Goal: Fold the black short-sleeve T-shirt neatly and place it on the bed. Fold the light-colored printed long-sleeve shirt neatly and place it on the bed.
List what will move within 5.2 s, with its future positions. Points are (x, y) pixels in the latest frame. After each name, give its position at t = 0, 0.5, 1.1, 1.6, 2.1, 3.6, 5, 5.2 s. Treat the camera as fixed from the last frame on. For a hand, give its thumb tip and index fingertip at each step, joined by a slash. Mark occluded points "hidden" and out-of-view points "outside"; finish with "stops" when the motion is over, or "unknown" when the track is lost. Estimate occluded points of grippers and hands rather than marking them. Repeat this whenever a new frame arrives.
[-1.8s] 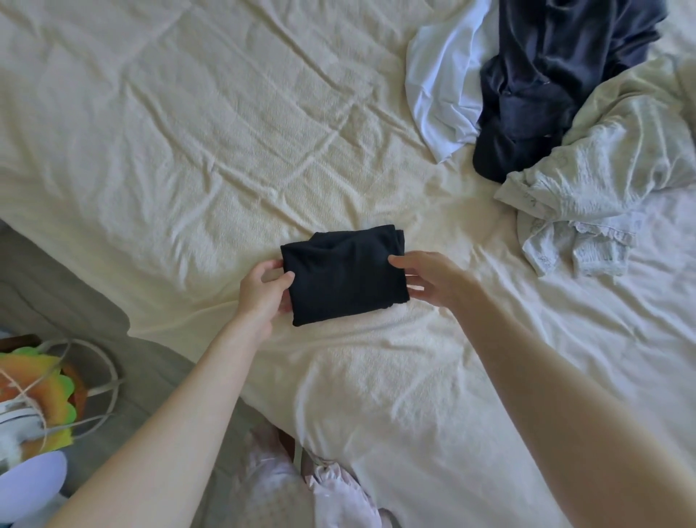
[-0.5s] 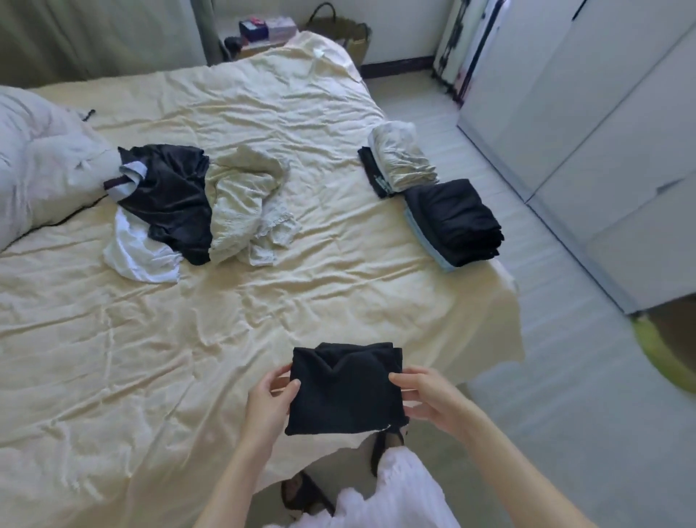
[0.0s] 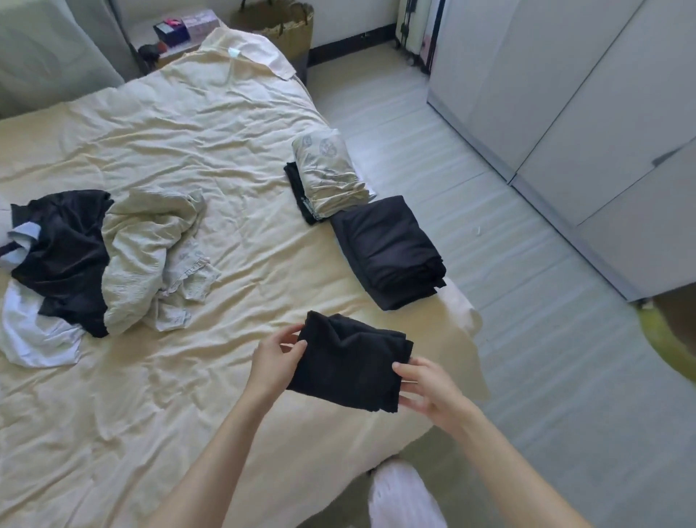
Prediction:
folded black T-shirt: (350, 361) (403, 227) (399, 232) (382, 229) stops
light printed long-sleeve shirt: (152, 256) (152, 256) (152, 256) (152, 256) (152, 256) (174, 274) outside (13, 282)
left hand: (301, 340)/(309, 324) (374, 187)/(382, 182) (403, 241)/(408, 224) (381, 271)/(374, 249) (209, 379)/(184, 355) (142, 385)/(131, 372) outside outside
right hand: (391, 368)/(387, 363) (417, 249)/(413, 250) (417, 253)/(418, 235) (408, 273)/(403, 248) (253, 345)/(241, 315) (190, 303)/(182, 306) outside outside

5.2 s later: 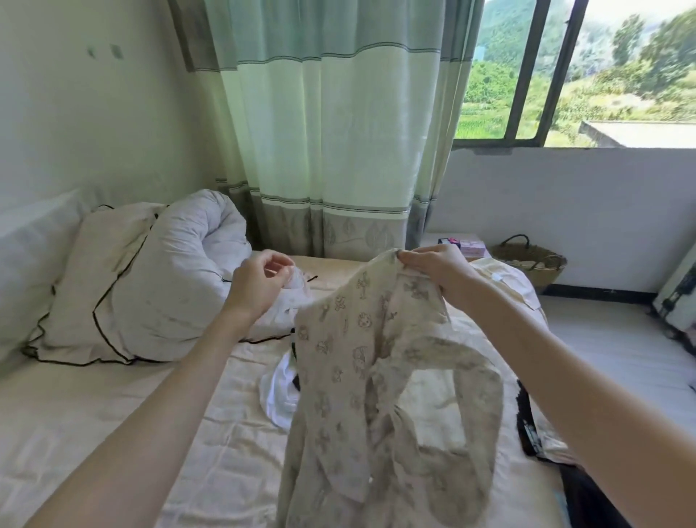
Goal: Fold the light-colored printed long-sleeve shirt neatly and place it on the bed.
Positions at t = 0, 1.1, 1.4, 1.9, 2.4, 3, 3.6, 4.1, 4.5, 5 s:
light printed long-sleeve shirt: (375, 392) (365, 442) (376, 436) (380, 411) (374, 400) (360, 365) (337, 387) (280, 423) (269, 411) (272, 396)
left hand: (288, 267)/(293, 268) (395, 338)/(388, 344) (400, 318)/(381, 335) (380, 302)/(387, 309) (363, 281)/(360, 282) (354, 215)/(357, 209) (273, 268)/(270, 267) (221, 268)/(218, 271) (158, 273)/(162, 272) (203, 281)/(186, 276)
right hand: (394, 254)/(395, 258) (391, 371)/(403, 364) (424, 338)/(421, 335) (424, 301)/(420, 304) (397, 310)/(403, 290) (433, 247)/(441, 216) (408, 270)/(390, 278) (346, 316)/(341, 316) (315, 298)/(311, 285) (347, 229)/(337, 232)

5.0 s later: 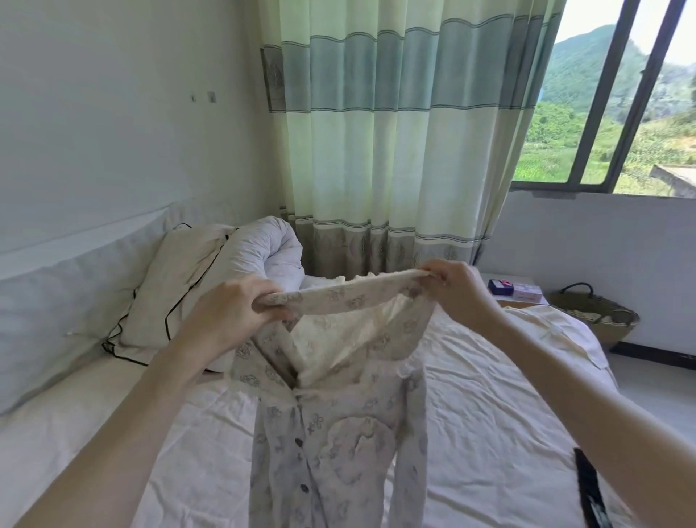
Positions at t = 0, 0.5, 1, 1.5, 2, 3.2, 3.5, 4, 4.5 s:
light printed long-sleeve shirt: (335, 425) (324, 445) outside hidden hidden hidden hidden hidden hidden
left hand: (295, 309)/(279, 303) (259, 256)/(243, 269) (314, 431)/(283, 423) outside/(147, 525) outside unknown
right hand: (423, 273)/(412, 274) (421, 257)/(416, 259) (473, 310)/(490, 343) (598, 495)/(479, 392) (432, 498)/(432, 495) outside outside outside outside

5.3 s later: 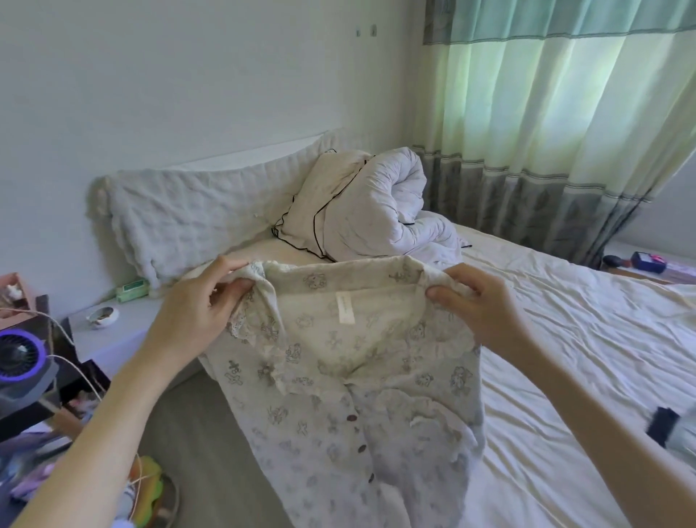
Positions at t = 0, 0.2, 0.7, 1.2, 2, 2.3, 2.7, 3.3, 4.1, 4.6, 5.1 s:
light printed long-sleeve shirt: (353, 408) (310, 395) (277, 319) (327, 294) (330, 335) (330, 332) (327, 341) (332, 331) stops
left hand: (250, 282)/(252, 266) (231, 257)/(232, 240) (239, 208)/(237, 195) (312, 245)/(313, 241) (321, 286)/(320, 284) (331, 308)/(334, 300) (357, 355)/(357, 345) (355, 360)/(356, 344) (353, 359)/(358, 350) (352, 360)/(357, 351) (356, 387)/(353, 376)
right hand: (423, 291)/(427, 289) (418, 292)/(425, 284) (380, 229)/(420, 244) (369, 259)/(385, 268) (364, 295)/(373, 305) (388, 324)/(386, 328) (369, 365)/(369, 372) (410, 339)/(411, 333) (396, 332)/(404, 338) (412, 333)/(415, 343) (412, 354)/(414, 354)

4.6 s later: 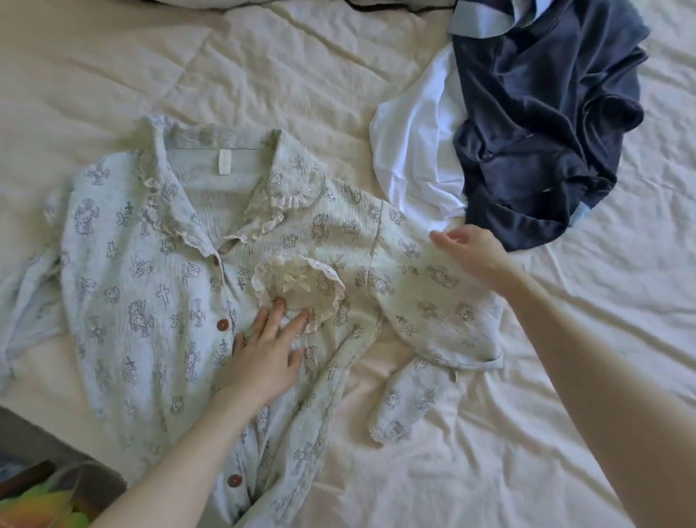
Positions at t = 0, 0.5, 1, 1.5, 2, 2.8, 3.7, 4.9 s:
light printed long-sleeve shirt: (223, 321) (223, 323) (231, 344) (230, 337) (234, 360) (248, 363) (227, 381) (180, 379)
left hand: (299, 343)/(302, 304) (332, 440)/(316, 408) (383, 484)/(384, 478) (283, 509)/(294, 464) outside/(345, 509) (113, 467)/(103, 438) outside outside
right hand: (430, 232)/(440, 253) (453, 322)/(456, 315) (511, 375)/(507, 382) (380, 476)/(393, 496) (448, 514)/outside (292, 499)/(307, 453) (269, 516)/(289, 467) (83, 352)/(105, 302)

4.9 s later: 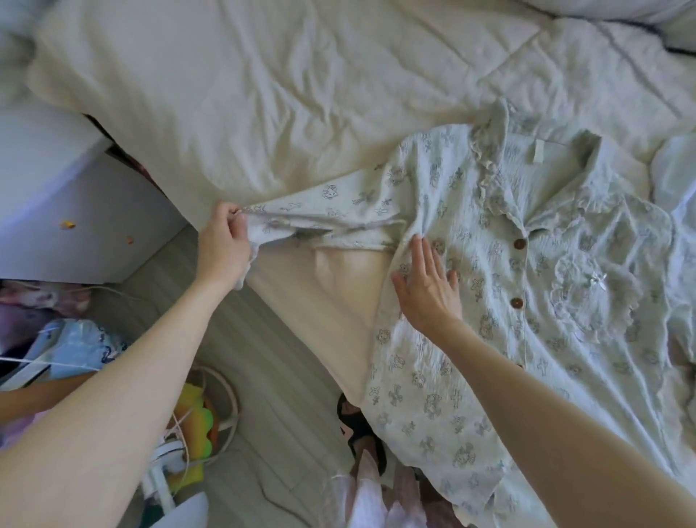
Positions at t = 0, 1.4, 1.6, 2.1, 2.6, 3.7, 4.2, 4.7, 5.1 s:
light printed long-sleeve shirt: (517, 316) (535, 322) (555, 321) (549, 317) (569, 338) (533, 332) (518, 306) (504, 292) (528, 299)
left hand: (237, 211)/(240, 213) (489, 318)/(488, 313) (550, 392)/(540, 378) (556, 398)/(558, 381) (611, 429)/(613, 430) (381, 252)/(371, 249) (385, 252)/(389, 271) (384, 249)/(382, 264) (394, 258)/(387, 232)
right hand: (396, 268)/(420, 232) (571, 352)/(562, 333) (602, 384)/(571, 384) (551, 402)/(539, 393) (680, 403)/(682, 407) (614, 299)/(628, 294) (426, 133)/(434, 148) (420, 121)/(422, 117) (466, 240)/(459, 228)

